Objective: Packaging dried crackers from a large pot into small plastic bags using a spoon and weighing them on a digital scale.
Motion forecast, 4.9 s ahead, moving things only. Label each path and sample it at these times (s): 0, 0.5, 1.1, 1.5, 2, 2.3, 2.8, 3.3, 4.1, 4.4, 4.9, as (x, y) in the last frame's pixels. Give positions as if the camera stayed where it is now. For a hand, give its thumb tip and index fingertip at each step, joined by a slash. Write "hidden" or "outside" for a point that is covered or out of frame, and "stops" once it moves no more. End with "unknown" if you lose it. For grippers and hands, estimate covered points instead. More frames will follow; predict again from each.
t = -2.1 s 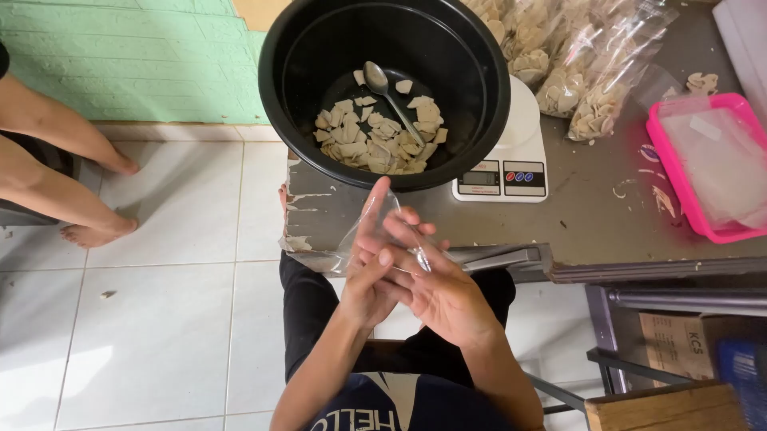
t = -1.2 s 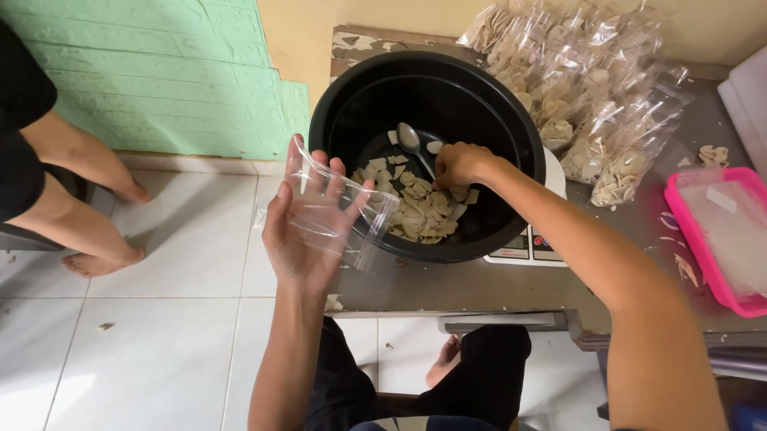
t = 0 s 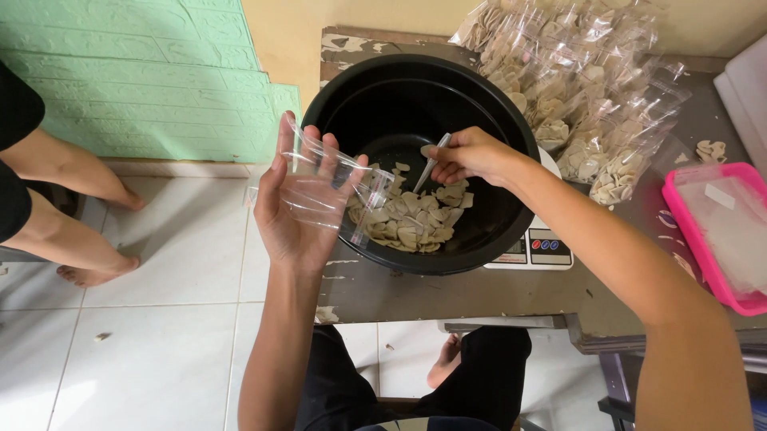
metal spoon: (429, 168) (428, 165) (497, 127) (483, 116) (479, 148) (468, 135) (435, 173) (434, 173) (476, 135) (520, 81) (434, 141)
small clear plastic cracker bag: (320, 189) (335, 171) (369, 149) (388, 155) (352, 158) (357, 146) (360, 147) (361, 149) (421, 181) (369, 167) (365, 160)
left hand: (282, 157)/(285, 117) (283, 142)/(290, 113) (348, 125)/(343, 108) (356, 129)/(358, 129) (309, 131)/(326, 126) (311, 124)/(338, 114) (321, 119)/(334, 117) (319, 119)/(331, 120) (385, 145)/(405, 150) (323, 140)/(346, 136) (323, 132)/(344, 126)
right hand: (424, 150)/(431, 164) (438, 142)/(442, 147) (535, 97)/(530, 102) (524, 69)/(515, 85) (494, 126)/(487, 133) (483, 109)/(478, 118) (431, 157)/(436, 168) (445, 144)/(459, 153) (510, 100)/(496, 112) (580, 45)/(564, 47) (430, 141)/(427, 146)

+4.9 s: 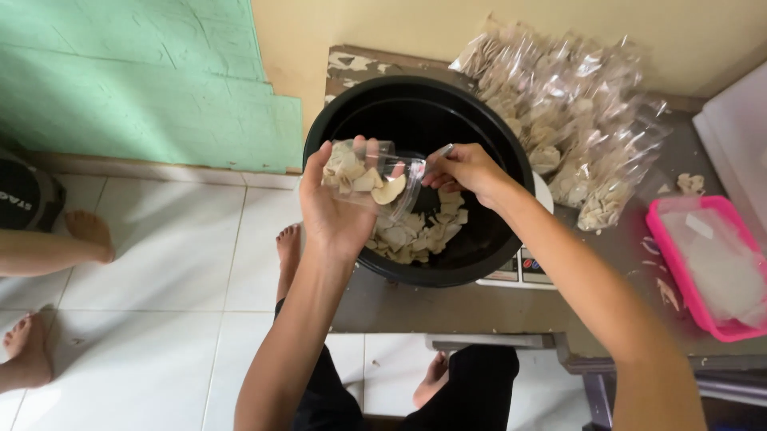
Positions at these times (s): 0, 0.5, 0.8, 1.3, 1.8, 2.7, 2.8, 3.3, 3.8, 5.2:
metal spoon: (434, 160) (422, 180) (422, 178) (509, 152) (524, 120) (432, 170) (433, 172) (429, 175) (497, 151) (397, 187)
small clear plastic cracker bag: (368, 175) (363, 184) (357, 177) (380, 168) (409, 187) (378, 192) (374, 192) (337, 181) (398, 186) (474, 182)
left hand: (331, 146)/(350, 142) (324, 150)/(341, 147) (311, 144)/(333, 134) (348, 142)/(358, 139) (375, 160)/(389, 157) (340, 163)/(358, 155) (335, 162)/(354, 154) (290, 155)/(313, 142) (374, 161)/(391, 153) (438, 201)/(414, 163)
right hand: (430, 161)/(426, 165) (424, 167)/(433, 177) (440, 154)/(452, 163) (559, 122)/(557, 128) (586, 95)/(568, 93) (422, 178)/(425, 181) (423, 180)/(428, 185) (450, 154)/(457, 159) (541, 125)/(536, 131) (523, 189)/(496, 174)

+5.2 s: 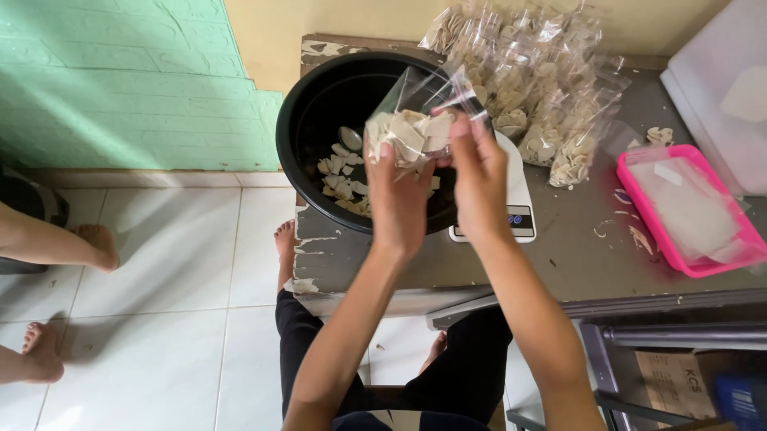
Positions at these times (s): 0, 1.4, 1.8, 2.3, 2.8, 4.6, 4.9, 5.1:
small clear plastic cracker bag: (417, 123) (415, 163) (408, 168) (412, 172) (503, 151) (524, 155) stops
left hand: (382, 138)/(369, 118) (419, 202)/(374, 146) (408, 197)/(369, 145) (405, 196)/(364, 146) (426, 192)/(368, 132) (366, 171)/(366, 145) (354, 174)/(358, 151) (351, 174)/(354, 153)
right hand: (456, 120)/(436, 114) (458, 179)/(436, 154) (427, 189)/(423, 170) (455, 186)/(451, 180) (543, 140)/(538, 136) unknown

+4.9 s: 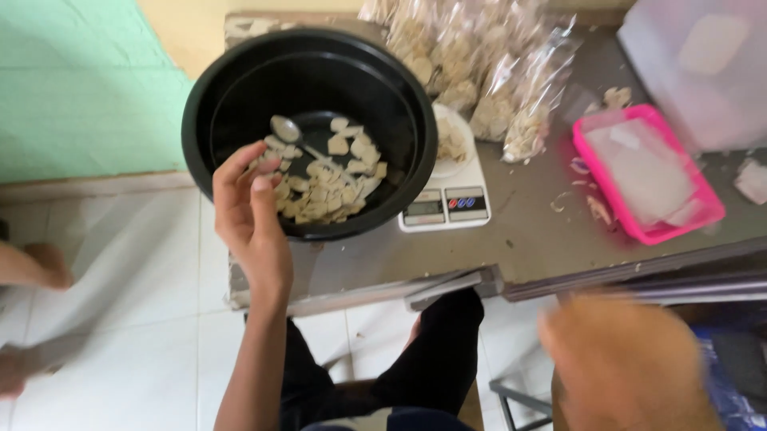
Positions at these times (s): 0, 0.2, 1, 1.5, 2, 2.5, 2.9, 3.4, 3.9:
metal spoon: (308, 148) (308, 148) (308, 148) (308, 148) (314, 145) (298, 155) (332, 174) (340, 135) (361, 85)
small clear plastic cracker bag: (448, 138) (448, 138) (512, 84) (213, 131) (180, 137) (182, 148) (198, 147) (198, 128) (272, 129)
left hand: (255, 177)/(255, 150) (251, 177)/(253, 153) (282, 182)/(265, 150) (173, 164)/(210, 133) (114, 150)/(159, 131) (117, 155)/(165, 147) (126, 147)/(182, 141) (121, 130)/(172, 124) (232, 139)/(246, 136)
right hand: (600, 183)/(571, 176) (498, 108)/(496, 111) (548, 53)/(543, 51) (301, 100)/(285, 101) (327, 151)/(332, 151) (313, 137)/(310, 143) (326, 164)/(328, 168) (363, 130)/(359, 127) (386, 58)/(388, 70)

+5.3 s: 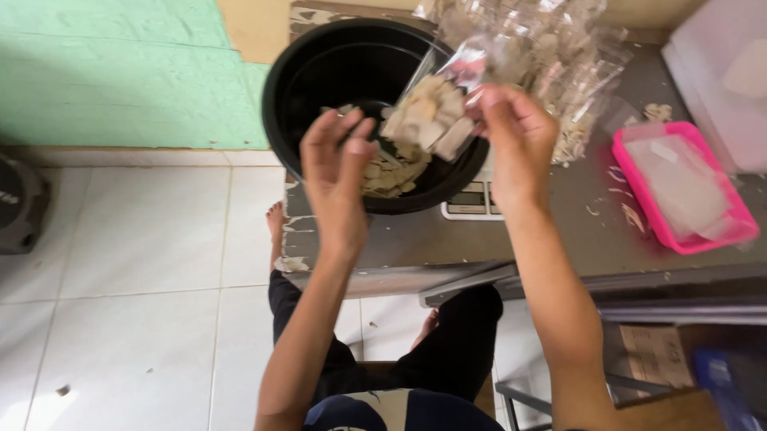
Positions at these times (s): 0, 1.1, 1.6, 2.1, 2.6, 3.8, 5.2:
small clear plastic cracker bag: (434, 108) (509, 128) (509, 128) (509, 128) (495, 128) (667, 152) (543, 129)
left hand: (357, 141)/(336, 115) (258, 193)/(251, 179) (260, 203)/(251, 190) (283, 204)/(277, 189) (276, 202)/(269, 185) (367, 238)/(376, 231) (346, 247)/(354, 239)
right hand: (490, 94)/(482, 93) (545, 122)/(549, 113) unknown

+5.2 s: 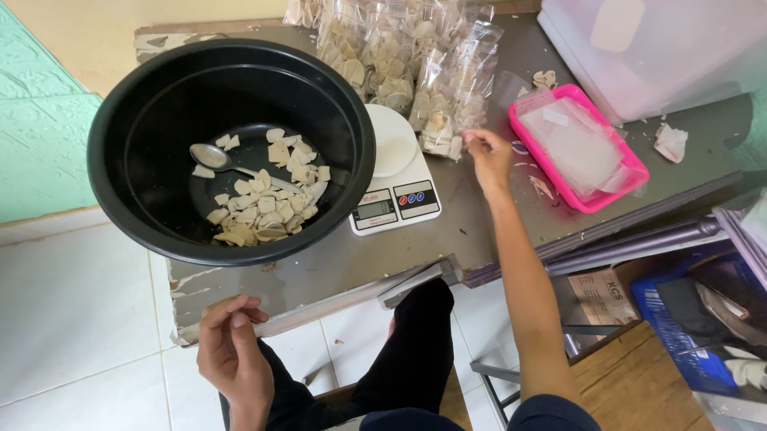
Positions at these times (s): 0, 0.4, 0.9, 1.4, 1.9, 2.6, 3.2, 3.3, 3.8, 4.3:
small clear plastic cracker bag: (441, 123) (471, 133) (531, 113) (513, 112) (489, 117) (481, 113) (490, 93) stops
small clear plastic cracker bag: (472, 105) (472, 105) (475, 112) (476, 107) (451, 111) (446, 112) (453, 113) stops
left hand: (234, 314)/(244, 302) (228, 318)/(235, 305) (465, 149)/(454, 143) (462, 134)/(458, 135) (424, 126)/(425, 129) (435, 130)/(421, 124) (434, 114)/(439, 113) (433, 112)/(437, 112) (430, 116)/(425, 111) (425, 109)/(428, 107)
right hand: (467, 137)/(464, 132) (499, 135)/(495, 133) (550, 124)/(547, 121) (534, 118)/(529, 116) (511, 119)/(506, 115) (504, 120)/(506, 111) (465, 113)/(465, 108) (468, 110)/(465, 107) (470, 114)/(467, 109) (480, 116)/(479, 108)

